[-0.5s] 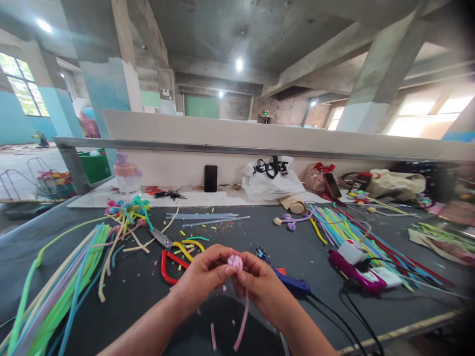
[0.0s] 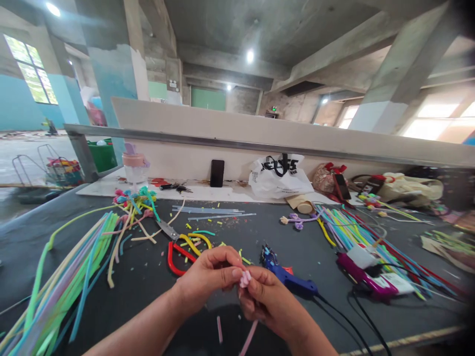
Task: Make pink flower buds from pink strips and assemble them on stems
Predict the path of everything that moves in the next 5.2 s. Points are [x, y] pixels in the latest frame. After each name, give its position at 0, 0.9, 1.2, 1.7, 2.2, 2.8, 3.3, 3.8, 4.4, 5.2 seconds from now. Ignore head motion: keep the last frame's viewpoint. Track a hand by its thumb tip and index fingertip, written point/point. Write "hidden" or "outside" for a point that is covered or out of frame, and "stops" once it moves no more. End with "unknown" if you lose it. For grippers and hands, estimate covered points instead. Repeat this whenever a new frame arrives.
pink pipe-cleaner flower bud with stem: [246, 279] [232, 248] [240, 255] [243, 260] stops
left hand: [242, 272]/[242, 272] [236, 249]/[241, 254] [242, 258]/[250, 262] [247, 262]/[247, 278] [247, 260]/[244, 281] [242, 262]/[241, 281] [243, 263]/[242, 282] [239, 264]/[240, 278] [238, 267]/[239, 279] [235, 266]/[236, 277]
right hand: [247, 279]/[242, 291] [257, 260]/[254, 264] [259, 268]/[252, 258] [256, 269]/[248, 261] [254, 269]/[248, 268] [253, 266]/[250, 272] [251, 268]/[250, 277] [250, 266]/[249, 271] [249, 266]/[248, 273] [248, 266]/[248, 269]

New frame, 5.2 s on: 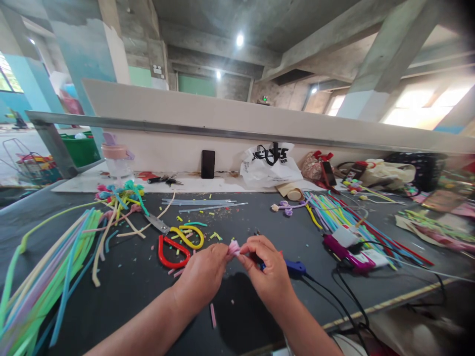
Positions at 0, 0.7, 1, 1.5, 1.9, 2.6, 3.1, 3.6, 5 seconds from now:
left hand: [227, 254]/[228, 264] [230, 257]/[233, 266] [234, 248]/[237, 266] [235, 247]/[234, 266] [232, 246]/[236, 262] [233, 247]/[237, 262] [237, 253]/[236, 269] [238, 255]/[238, 272] [235, 246]/[237, 257]
right hand: [240, 253]/[240, 255] [242, 254]/[241, 260] [255, 248]/[253, 253] [248, 258]/[238, 245] [249, 257]/[240, 248] [247, 261]/[238, 250] [246, 258]/[243, 261] [247, 260]/[245, 268] [247, 253]/[239, 245]

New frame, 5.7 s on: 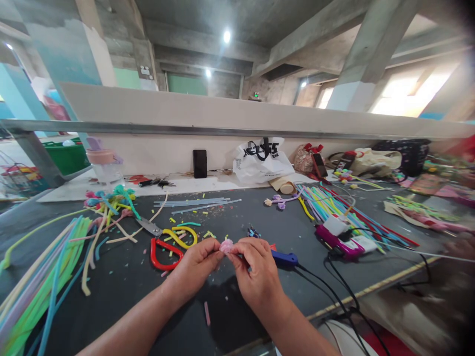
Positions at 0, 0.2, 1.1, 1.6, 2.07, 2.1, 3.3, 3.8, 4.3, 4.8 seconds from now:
pink pipe-cleaner flower bud with stem: [226, 248] [228, 250] [221, 240] [228, 248] [226, 246] [226, 246] [228, 251] [226, 239] [238, 235] [231, 239]
left hand: [225, 251]/[221, 263] [227, 252]/[219, 265] [221, 242]/[224, 247] [226, 249]/[223, 261] [226, 247]/[225, 261] [226, 247]/[225, 261] [226, 251]/[226, 260] [226, 238]/[225, 252] [242, 235]/[237, 246] [230, 242]/[231, 248]
right hand: [232, 250]/[229, 253] [232, 250]/[228, 256] [238, 256]/[223, 244] [236, 251]/[232, 258] [243, 250]/[238, 254] [243, 250]/[237, 254] [236, 252]/[232, 258] [236, 245]/[235, 245] [250, 235]/[247, 237] [247, 246]/[244, 246]

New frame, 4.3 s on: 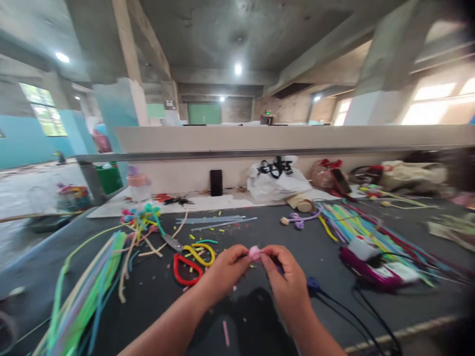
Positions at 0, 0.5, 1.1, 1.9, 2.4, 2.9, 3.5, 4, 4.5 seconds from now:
pink pipe-cleaner flower bud with stem: [255, 254] [249, 258] [255, 267] [250, 261] stops
left hand: [258, 255]/[255, 265] [247, 260]/[249, 267] [251, 264]/[255, 279] [253, 261]/[251, 279] [252, 260]/[249, 277] [249, 261]/[247, 278] [243, 262]/[245, 275] [245, 266]/[248, 276] [244, 262]/[248, 274]
right hand: [267, 255]/[264, 257] [264, 266]/[261, 265] [257, 269]/[254, 263] [262, 268]/[256, 265] [257, 267]/[256, 269] [255, 265]/[254, 270] [259, 263]/[253, 265] [257, 265]/[251, 268] [263, 263]/[258, 262]

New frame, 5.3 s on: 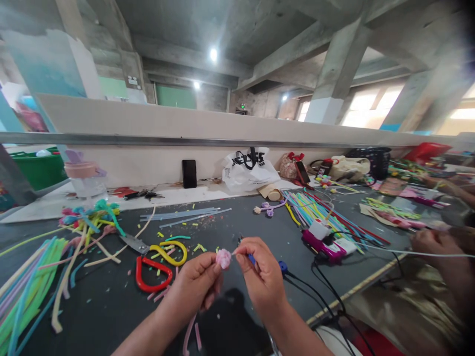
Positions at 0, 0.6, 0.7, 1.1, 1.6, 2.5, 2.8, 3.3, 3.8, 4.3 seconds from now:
pink pipe-cleaner flower bud with stem: [223, 259] [220, 255] [220, 257] [223, 264] [224, 266] [216, 250] [235, 245] [225, 252] [219, 257] [222, 254]
left hand: [224, 259]/[221, 278] [221, 257]/[221, 273] [222, 258]/[222, 274] [224, 262]/[223, 280] [225, 262]/[228, 282] [221, 256]/[221, 258] [232, 255]/[239, 255] [210, 247]/[216, 244] [210, 253]/[213, 254] [212, 260]/[218, 258]
right hand: [239, 255]/[235, 260] [232, 265]/[223, 262] [232, 264]/[226, 266] [233, 266]/[232, 274] [239, 259]/[237, 263] [223, 263]/[220, 240] [235, 251]/[224, 240] [231, 255]/[220, 270] [218, 255]/[217, 268] [219, 255]/[216, 267]

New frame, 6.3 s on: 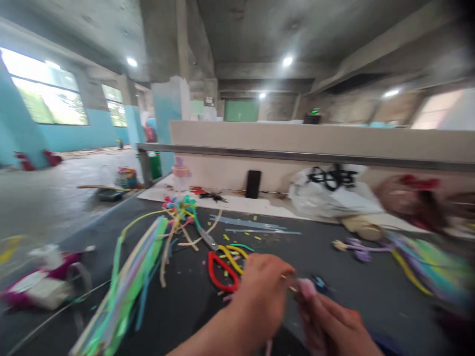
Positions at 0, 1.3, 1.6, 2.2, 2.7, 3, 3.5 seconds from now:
left hand: [289, 281]/[298, 283] [299, 300]/[298, 314] [299, 298]/[305, 307] [298, 301]/[296, 309] [296, 302]/[295, 314] [298, 301]/[297, 312] [302, 303]/[299, 310]

